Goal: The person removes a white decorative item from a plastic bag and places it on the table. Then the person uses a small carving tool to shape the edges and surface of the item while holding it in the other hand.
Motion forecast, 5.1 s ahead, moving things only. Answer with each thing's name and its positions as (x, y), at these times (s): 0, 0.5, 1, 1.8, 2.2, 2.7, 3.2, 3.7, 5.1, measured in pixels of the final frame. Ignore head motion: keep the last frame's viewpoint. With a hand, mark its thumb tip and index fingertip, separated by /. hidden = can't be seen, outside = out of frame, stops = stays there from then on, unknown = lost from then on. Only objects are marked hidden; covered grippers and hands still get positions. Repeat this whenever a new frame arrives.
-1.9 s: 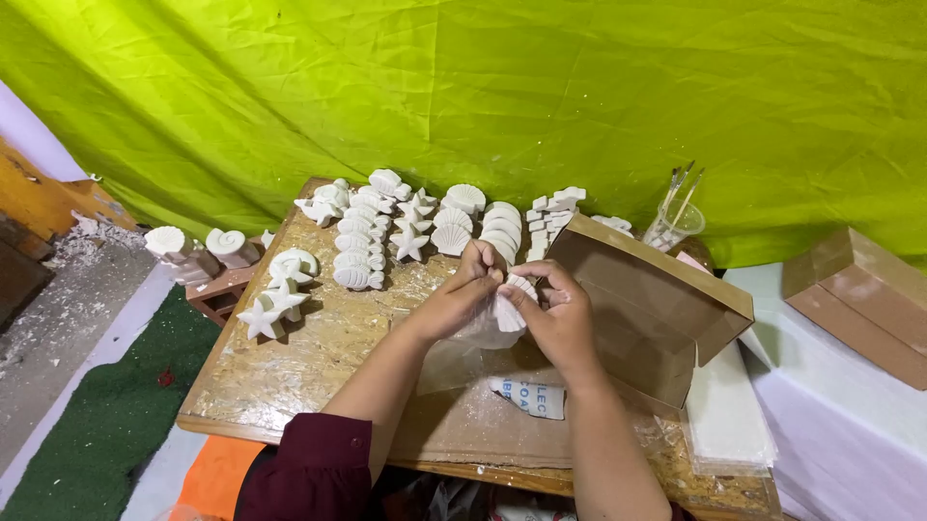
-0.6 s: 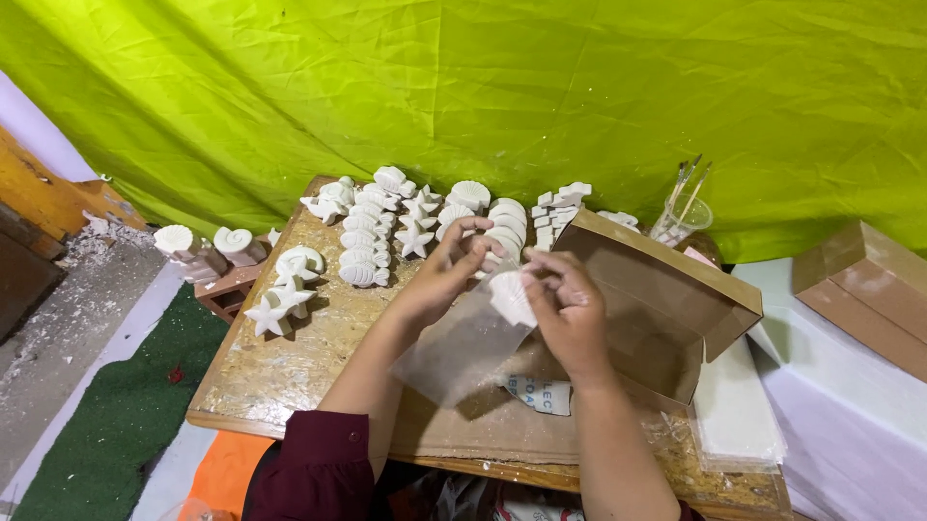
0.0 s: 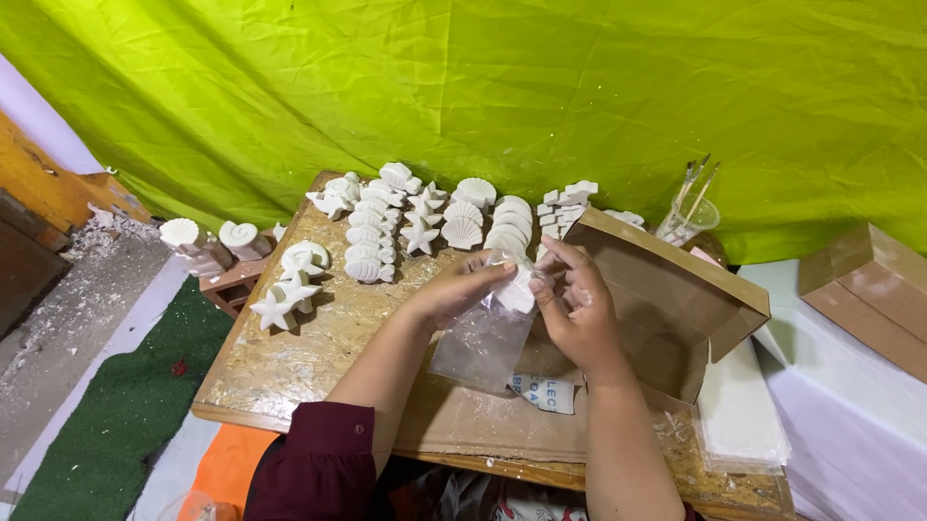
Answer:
white plaster scallop shell: (517, 288) (515, 285) (492, 304) (501, 292) (505, 294) (525, 306) (510, 296) (493, 309) (467, 344)
clear plastic bag: (487, 330) (492, 324) (495, 293) (516, 246) (524, 246) (529, 280) (513, 286) (494, 300) (468, 363)
left hand: (511, 264)/(513, 268) (511, 247)/(516, 250) (494, 247)/(499, 242) (508, 253)/(512, 253) (506, 260)/(513, 253) (504, 284)/(509, 271) (490, 248)/(502, 246) (490, 257)/(498, 256) (440, 388)/(450, 349)
right hand: (533, 284)/(548, 238) (499, 301)/(549, 246) (475, 351)/(489, 308) (516, 284)/(522, 282) (517, 284)/(541, 255) (557, 266)/(579, 249) (557, 263)/(557, 259) (501, 309)/(507, 305) (488, 383)/(482, 364)

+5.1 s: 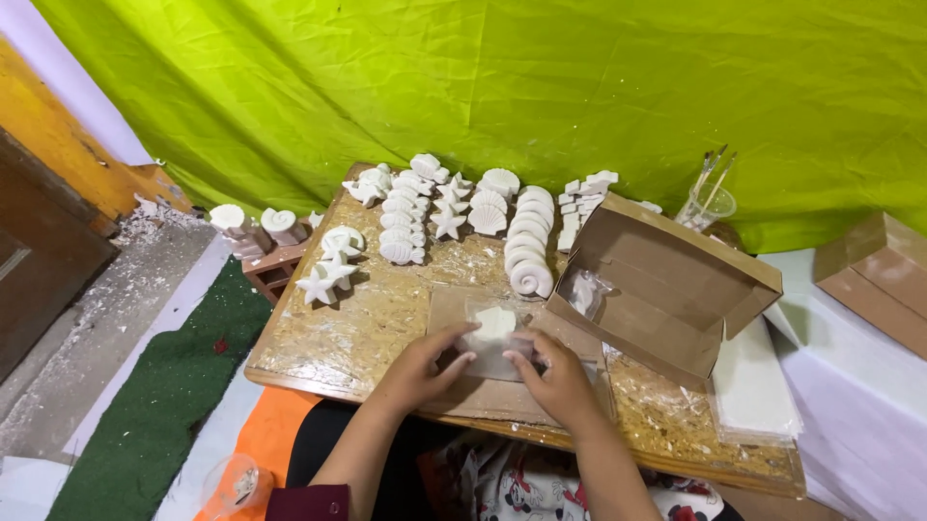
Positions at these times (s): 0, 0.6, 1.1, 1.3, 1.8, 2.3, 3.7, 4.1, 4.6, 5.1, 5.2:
white plaster scallop shell: (494, 323) (491, 329) (491, 333) (494, 345) (491, 353) (490, 354) (624, 309) (609, 320) stops
clear plastic bag: (494, 340) (492, 351) (491, 339) (495, 350) (491, 354) (490, 355) (626, 306) (612, 317) stops
left hand: (469, 361)/(478, 326) (470, 385)/(471, 351) (470, 359)/(473, 347) (470, 361)/(459, 357) (471, 349)/(464, 357) (469, 340)/(468, 324) (469, 344)/(477, 329) (469, 342)/(478, 330) (468, 341)/(478, 330) (465, 345)/(468, 310) (466, 345)/(467, 310)
right hand: (512, 359)/(506, 342) (486, 404)/(499, 351) (509, 368)/(504, 353) (517, 360)/(515, 362) (513, 368)/(497, 358) (491, 381)/(495, 349) (622, 301)/(634, 304) (604, 312)/(621, 321) (608, 313)/(639, 299) (609, 311)/(663, 264) (608, 311)/(663, 265)

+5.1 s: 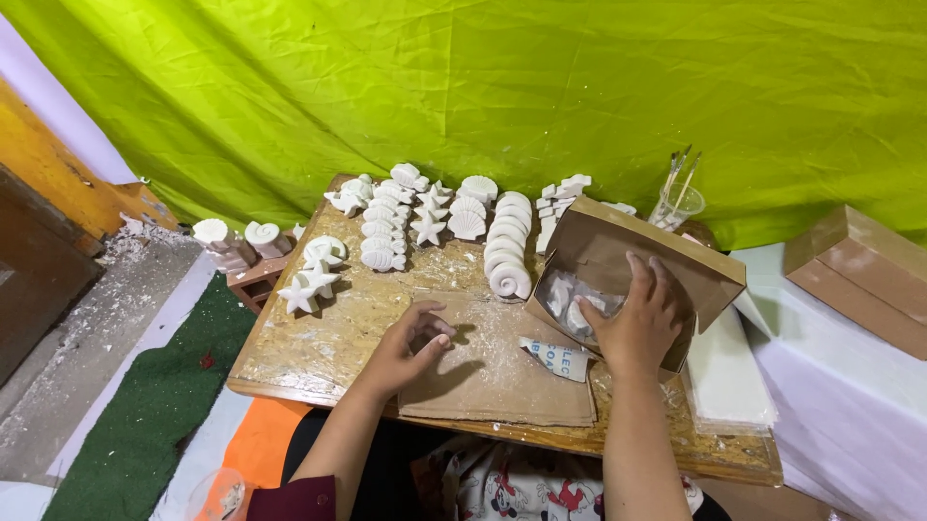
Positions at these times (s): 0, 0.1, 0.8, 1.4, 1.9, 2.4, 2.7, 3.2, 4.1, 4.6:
white plaster fish: (382, 260) (382, 260) (382, 260) (382, 260) (386, 253) (390, 245) (388, 243) (458, 261) (463, 258) (473, 260)
sandpaper scrap with blue lettering: (558, 359) (558, 359) (558, 359) (558, 359) (558, 359) (558, 359) (558, 359) (558, 359) (529, 344) (529, 327)
left hand: (445, 343)/(446, 308) (445, 343)/(446, 308) (439, 336)/(443, 309) (479, 292)/(479, 262) (402, 242)/(376, 212) (407, 266)/(366, 216) (406, 250)/(365, 208) (464, 284)/(463, 247) (431, 227)/(473, 245) (455, 250)/(488, 245)
right hand: (585, 303)/(633, 255) (583, 303)/(633, 256) (641, 300)/(653, 254) (646, 305)/(666, 256) (611, 305)/(628, 267) (591, 298)/(612, 272) (593, 298)/(613, 273) (602, 299)/(618, 278) (513, 357)/(522, 344) (515, 336)/(522, 341)

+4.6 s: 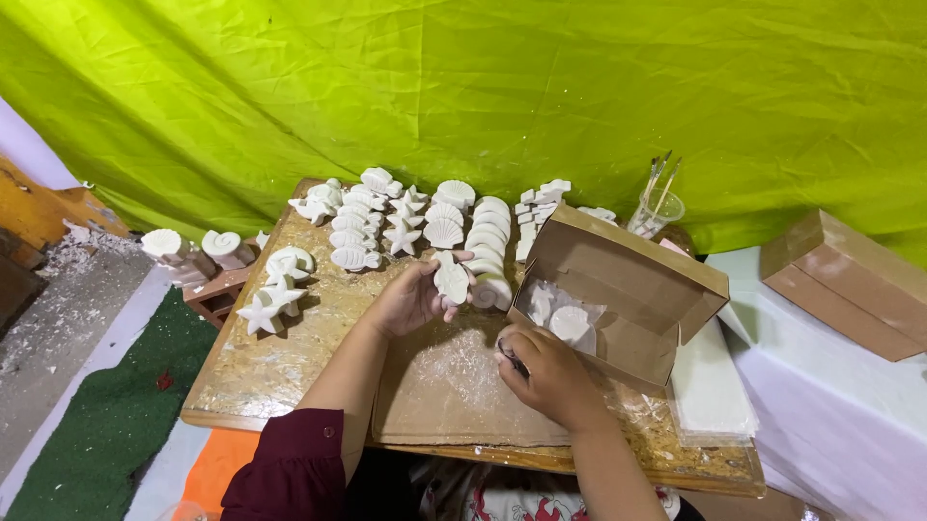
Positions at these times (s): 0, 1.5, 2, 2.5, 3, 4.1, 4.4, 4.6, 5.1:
white plaster fish: (452, 278) (451, 279) (453, 284) (470, 278) stops
sandpaper scrap with blue lettering: (514, 359) (509, 358) (499, 355) (495, 300) (485, 298) (505, 293) (509, 289) (498, 299) (503, 299)
left hand: (432, 264)/(467, 257) (435, 259)/(466, 252) (445, 262)/(479, 262) (470, 257)/(498, 263) (463, 253)/(499, 257) (470, 257)/(500, 262) (468, 252)/(498, 265) (466, 254)/(493, 266) (463, 247)/(493, 258)
right hand: (498, 358)/(505, 363) (492, 359)/(497, 351) (483, 364)/(490, 346) (484, 314)/(484, 285) (472, 318)/(467, 294) (486, 304)/(484, 284) (495, 302)/(490, 286) (479, 312)/(472, 295) (485, 312)/(480, 297)

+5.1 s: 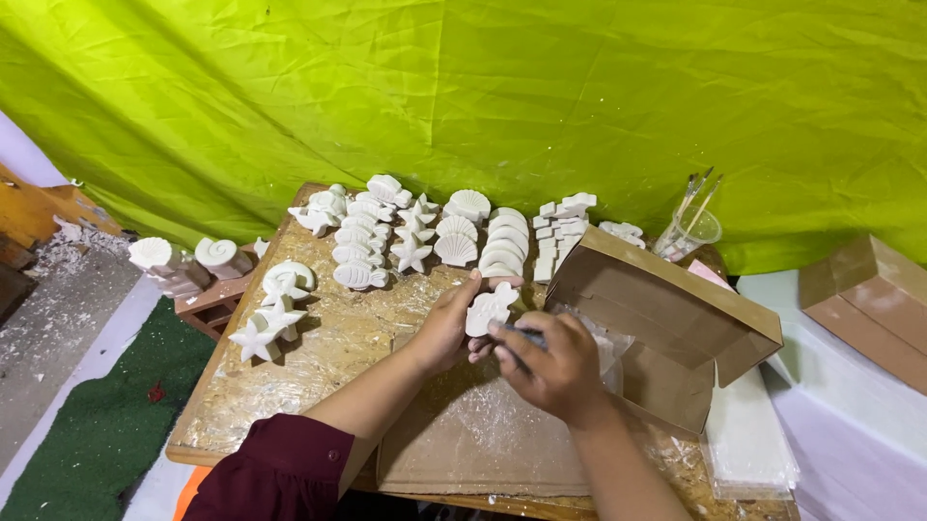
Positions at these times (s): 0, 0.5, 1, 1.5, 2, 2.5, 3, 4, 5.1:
white plaster fish: (490, 310) (489, 312) (489, 313) (496, 318) (495, 318) (496, 319) (496, 318) (503, 327) (501, 327)
sandpaper scrap with blue lettering: (523, 336) (523, 334) (535, 315) (544, 322) stops
left hand: (479, 273)/(511, 284) (479, 275)/(510, 290) (481, 279)/(510, 293) (484, 280)/(515, 296) (485, 280)/(514, 299) (487, 280)/(515, 298) (486, 281)/(518, 294) (491, 291)/(515, 306) (495, 285)/(522, 305)
right hand: (502, 348)/(496, 331) (504, 347)/(498, 330) (515, 323)/(513, 304) (520, 332)/(520, 313) (521, 336)/(520, 318) (527, 335)/(524, 317) stops

